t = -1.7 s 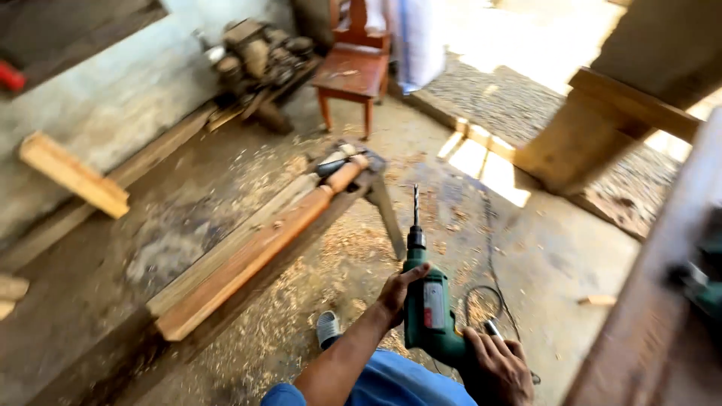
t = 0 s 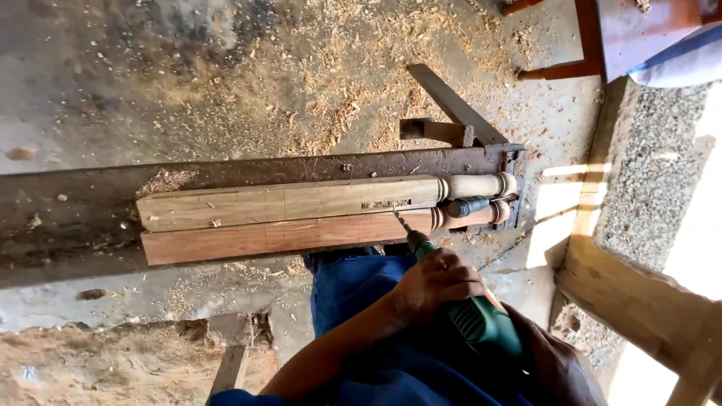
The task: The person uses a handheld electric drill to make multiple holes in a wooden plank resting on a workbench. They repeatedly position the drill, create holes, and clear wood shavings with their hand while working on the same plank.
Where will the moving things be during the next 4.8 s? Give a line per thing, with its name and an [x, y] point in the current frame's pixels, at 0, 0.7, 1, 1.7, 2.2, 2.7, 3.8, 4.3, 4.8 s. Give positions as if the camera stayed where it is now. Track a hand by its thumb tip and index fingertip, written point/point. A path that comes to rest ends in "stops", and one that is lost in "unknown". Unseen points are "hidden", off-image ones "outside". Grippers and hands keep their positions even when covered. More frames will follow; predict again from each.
green electric drill: [465, 304] [465, 290] [462, 289] [459, 281] [459, 279] [460, 279] [458, 277] [454, 275] [453, 273]
left hand: [467, 306]/[483, 287] [471, 287]/[485, 274] [471, 284]/[483, 271] [468, 278]/[476, 264] [467, 276]/[474, 261] [467, 276]/[472, 261] [462, 271]/[469, 259] [460, 273]/[462, 258] [456, 270]/[461, 258]

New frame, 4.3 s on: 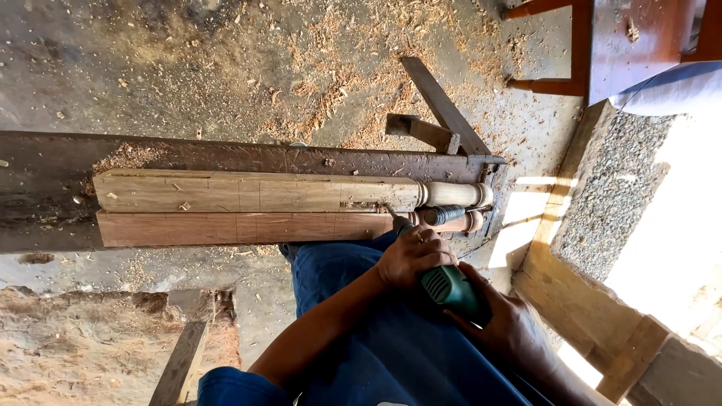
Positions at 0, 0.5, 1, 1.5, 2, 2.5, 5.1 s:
green electric drill: [438, 274] [437, 273] [432, 276] [436, 277] [439, 286] [498, 288] [455, 279]
chisel with black wrapped handle: [443, 214] [443, 214] [443, 214] [443, 214] [443, 214] [443, 214] outside
left hand: [447, 276]/[452, 262] [443, 273]/[450, 261] [439, 275]/[448, 260] [442, 278]/[450, 261] [444, 287]/[456, 270] [348, 217]/[347, 172] [6, 137]/outside
right hand: [450, 319]/[463, 260] [445, 314]/[460, 256] [444, 317]/[456, 257] [450, 320]/[460, 259] [455, 334]/[466, 271] [503, 348]/[539, 298] [463, 279]/[466, 267]

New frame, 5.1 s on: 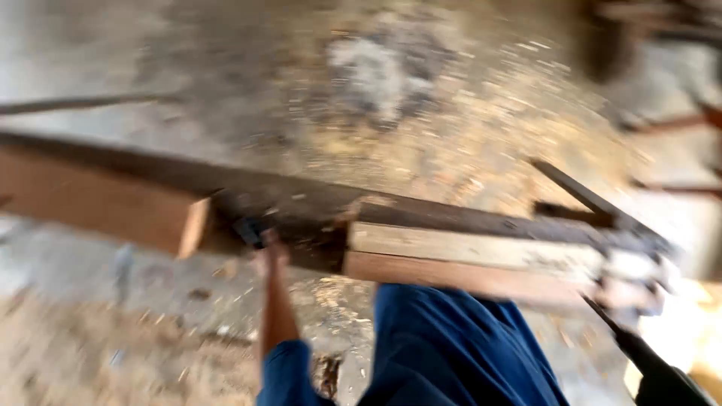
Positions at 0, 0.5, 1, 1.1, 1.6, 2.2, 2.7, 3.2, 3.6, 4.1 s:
green electric drill: [663, 378] outside outside outside outside [721, 366] [718, 358] [715, 356] [713, 358] [709, 357]
pale turned wooden leg: [502, 250] [508, 263] [473, 269] [466, 276] stops
reddish turned wooden leg: [496, 282] [504, 293] [470, 299] [466, 308] stops
chisel with black wrapped handle: [248, 231] [330, 278] stops
left hand: [265, 230]/[246, 243] [493, 297]/[492, 245] [582, 341]/[574, 309] [602, 335]/[592, 317] outside outside outside outside outside [717, 367]/[721, 340]
right hand: [680, 378]/[669, 368] outside outside outside outside outside outside outside outside outside

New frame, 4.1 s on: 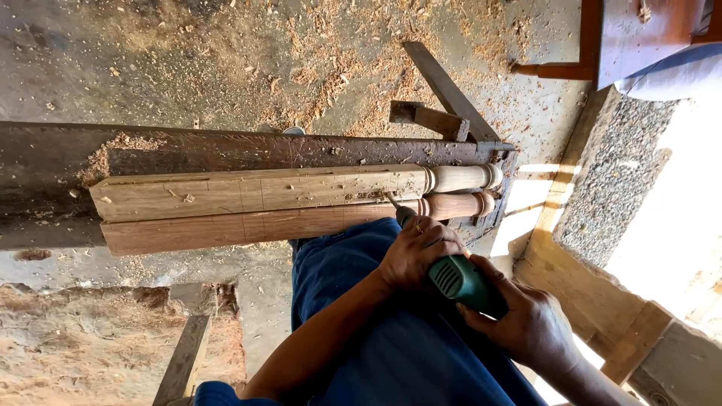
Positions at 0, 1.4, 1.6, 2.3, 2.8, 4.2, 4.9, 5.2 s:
green electric drill: [448, 268] [443, 268] [440, 267] [439, 267] [482, 287] [451, 281] [434, 280] [427, 278]
left hand: [457, 276]/[462, 251] [447, 267]/[457, 250] [447, 265]/[451, 247] [450, 273]/[450, 247] [421, 209]/[427, 189] [449, 308]/[456, 254] [440, 286]/[438, 253] [435, 277]/[430, 249]
right hand: [460, 310]/[473, 250] [454, 310]/[465, 248] [451, 310]/[458, 247] [455, 310]/[463, 248] [496, 346]/[521, 287] [464, 332]/[484, 275] [447, 331]/[461, 267] [441, 327]/[452, 260]

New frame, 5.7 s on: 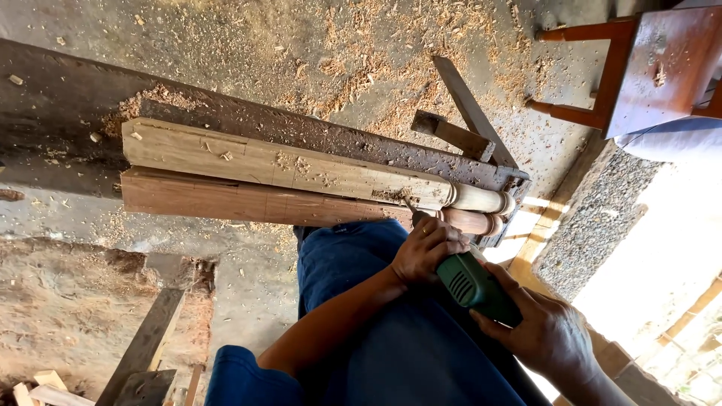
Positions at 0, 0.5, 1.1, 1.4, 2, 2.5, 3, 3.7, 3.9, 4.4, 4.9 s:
green electric drill: [460, 274] [460, 271] [460, 277] [455, 274] [451, 275] [451, 279] [495, 294] [476, 291] [466, 286] [463, 282] [461, 278]
left hand: [459, 272]/[462, 246] [460, 281]/[464, 244] [460, 273]/[464, 249] [457, 275]/[460, 247] [452, 277]/[454, 249] [451, 281]/[457, 250] [463, 285]/[475, 235] [454, 286]/[486, 250] [456, 287]/[480, 261] [454, 295]/[475, 257] [454, 294]/[471, 255]
right hand: [474, 318]/[488, 254] [471, 315]/[488, 258] [473, 325]/[486, 262] [463, 317]/[479, 257] [462, 321]/[473, 258] [467, 327]/[477, 263] [510, 351]/[537, 293] [480, 336]/[512, 293] [469, 331]/[501, 280] [466, 325]/[493, 273] [465, 321]/[492, 270]

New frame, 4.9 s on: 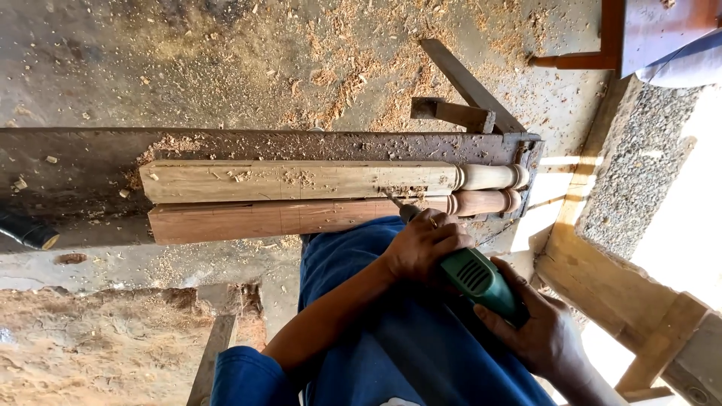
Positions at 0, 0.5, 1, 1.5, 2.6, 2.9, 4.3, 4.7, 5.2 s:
green electric drill: [466, 268] [451, 269] [445, 267] [445, 268] [490, 267] [506, 257] [466, 266] [461, 269] [455, 268]
left hand: [463, 285]/[471, 244] [454, 254]/[458, 241] [448, 248]/[446, 239] [446, 253]/[446, 241] [445, 234]/[447, 199] [353, 196]/[340, 162] [467, 288]/[471, 242] [466, 280]/[470, 245] [456, 257]/[460, 239]
right hand: [476, 311]/[496, 255] [469, 312]/[486, 250] [461, 308]/[469, 245] [463, 306]/[470, 244] [511, 318]/[529, 255] [520, 312]/[546, 252] [480, 310]/[495, 250] [479, 316]/[494, 258] [471, 310]/[482, 248]

